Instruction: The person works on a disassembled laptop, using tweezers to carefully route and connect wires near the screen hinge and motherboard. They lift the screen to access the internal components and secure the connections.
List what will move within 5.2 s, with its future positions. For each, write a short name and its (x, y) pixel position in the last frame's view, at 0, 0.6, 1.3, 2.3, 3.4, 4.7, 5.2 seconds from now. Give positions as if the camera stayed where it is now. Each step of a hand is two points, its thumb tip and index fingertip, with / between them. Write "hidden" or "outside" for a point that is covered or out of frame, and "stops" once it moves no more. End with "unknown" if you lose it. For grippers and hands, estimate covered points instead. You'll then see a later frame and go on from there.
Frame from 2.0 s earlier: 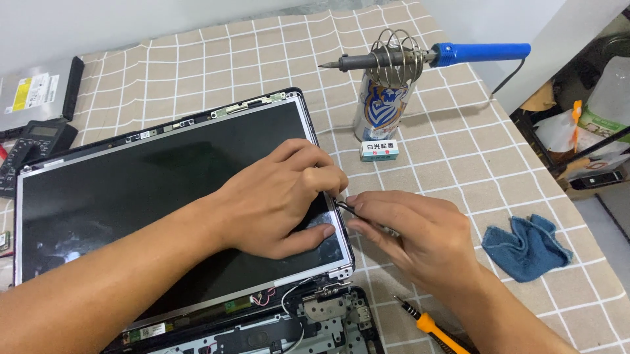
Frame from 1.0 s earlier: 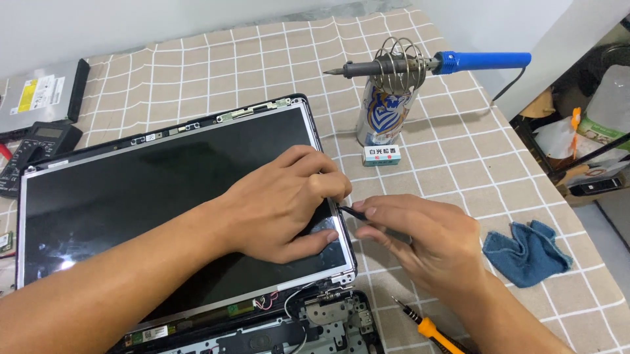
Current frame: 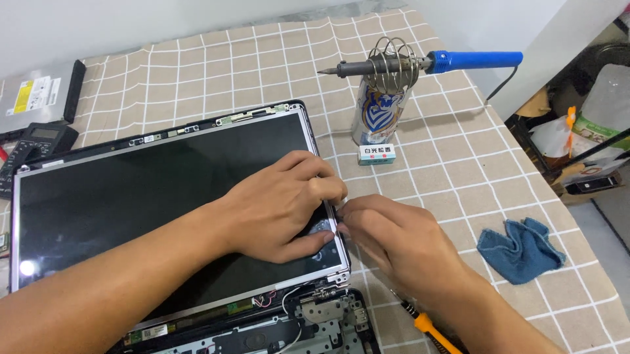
metal tweezers: (342, 209) (350, 212) (368, 232) (363, 259) (317, 275) (304, 281) (273, 271)
white and black antenna wires: (291, 319) (291, 319) (291, 319) (268, 324) (272, 327) (248, 328) (226, 344)
left hand: (333, 233)/(335, 199) (332, 237)/(335, 202) (321, 234)/(326, 203) (260, 286)/(257, 295) (252, 298)/(252, 298) (241, 293)/(239, 302) (247, 293)/(226, 306)
right hand: (344, 230)/(347, 223) (354, 223)/(363, 220) (353, 240)/(354, 231) (352, 267)/(349, 263) (328, 286)/(320, 275) (319, 291)/(309, 282) (263, 338)/(248, 320)

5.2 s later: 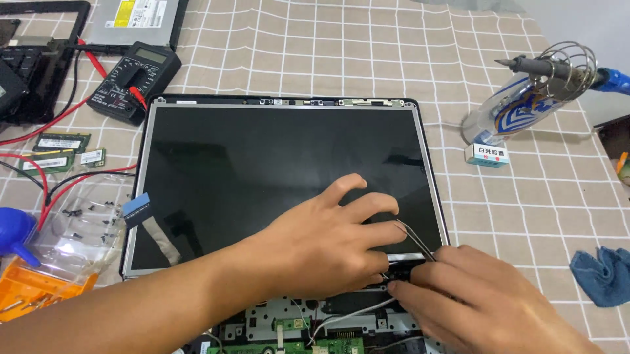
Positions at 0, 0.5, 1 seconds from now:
metal tweezers: (421, 246) (422, 234) (421, 221)
white and black antenna wires: (382, 304) (380, 299) (378, 289)
left hand: (385, 261)/(360, 269) (375, 259)/(361, 269) (369, 261)/(369, 265)
right hand: (404, 305)/(394, 286) (420, 333)/(403, 272) (419, 271)/(406, 260)

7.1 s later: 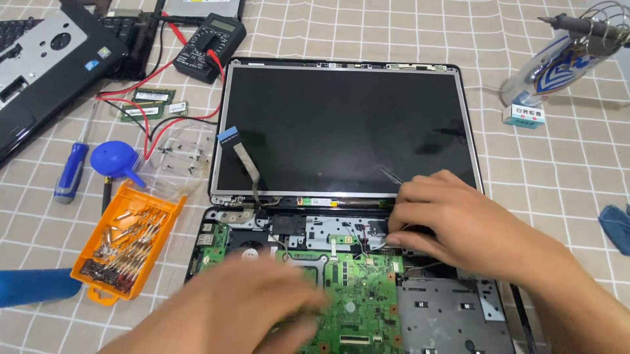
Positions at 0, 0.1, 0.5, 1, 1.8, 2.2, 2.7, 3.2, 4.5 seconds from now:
metal tweezers: (396, 179) (392, 188) (387, 169) (396, 172) (395, 179) (394, 179) (392, 178) (383, 175) (423, 166)
white and black antenna wires: (378, 247) (378, 249) (372, 239) (381, 237) (387, 240) (387, 241) (381, 238) (367, 228) (382, 214)
left hand: (320, 303)/(331, 285) (333, 285)/(343, 269) (346, 254)/(361, 233) (344, 255)/(357, 233) (343, 261)/(354, 233) (346, 257)/(359, 235) (349, 252)/(358, 237) (345, 258)/(353, 242) (340, 270)/(361, 249)
right hand: (389, 244)/(400, 238) (388, 244)/(400, 241) (379, 227)/(384, 227) (392, 238)/(384, 224) (393, 240)/(382, 230) (392, 242)/(380, 231) (387, 241)/(381, 233) (374, 222)/(374, 223) (389, 230)/(404, 225)

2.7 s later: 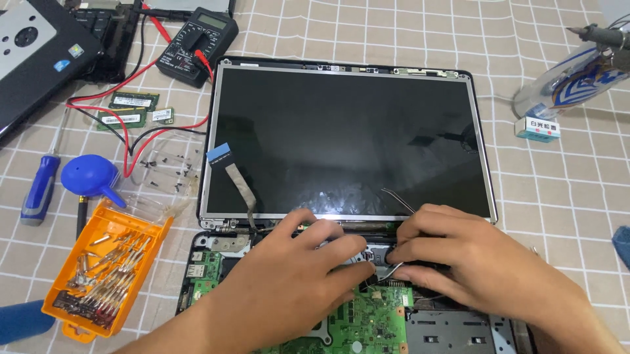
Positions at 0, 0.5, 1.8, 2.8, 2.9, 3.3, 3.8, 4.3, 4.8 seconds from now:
metal tweezers: (403, 203) (392, 198) (438, 190) (414, 192) (414, 192) (408, 202) (416, 199) stops
white and black antenna wires: (392, 271) (376, 258) (392, 243) (389, 254) (389, 253) (386, 241) (390, 235) stops
left hand: (357, 288)/(366, 271) (352, 295)/(361, 276) (346, 306)/(369, 282) (347, 295)/(367, 282) (336, 299)/(380, 287) (349, 293)/(375, 277) (350, 293)/(372, 278) (354, 295)/(367, 280) (350, 298)/(376, 277)
right hand: (398, 274)/(391, 263) (383, 251)/(382, 250) (399, 259)/(416, 255) (400, 270)/(404, 253) (398, 268)/(404, 254) (394, 280)/(397, 261) (403, 274)/(398, 255) (401, 273)/(397, 258) (400, 268)/(386, 250)

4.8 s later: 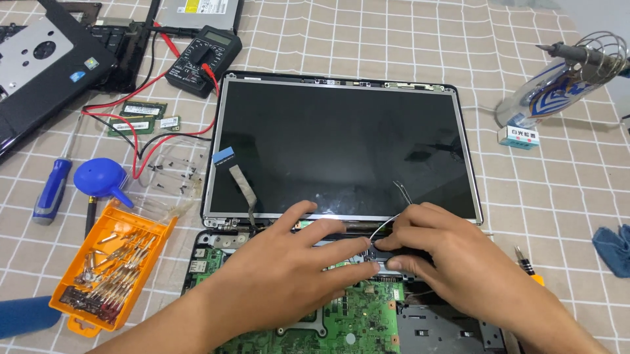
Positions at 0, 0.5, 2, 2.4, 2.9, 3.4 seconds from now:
metal tweezers: (406, 195) (404, 196) (455, 160) (419, 181) (417, 188) (433, 176)
white and black antenna wires: (377, 230) (374, 233) (379, 229) (381, 235) (389, 242) (388, 239)
left hand: (344, 289)/(367, 268) (341, 292)/(362, 264) (352, 299)/(364, 266) (353, 309)/(368, 262) stops
right hand: (391, 263)/(378, 247) (391, 263)/(375, 246) (422, 230)/(406, 205) (411, 234)/(396, 231) (422, 250)/(403, 250) (429, 248)/(404, 239)

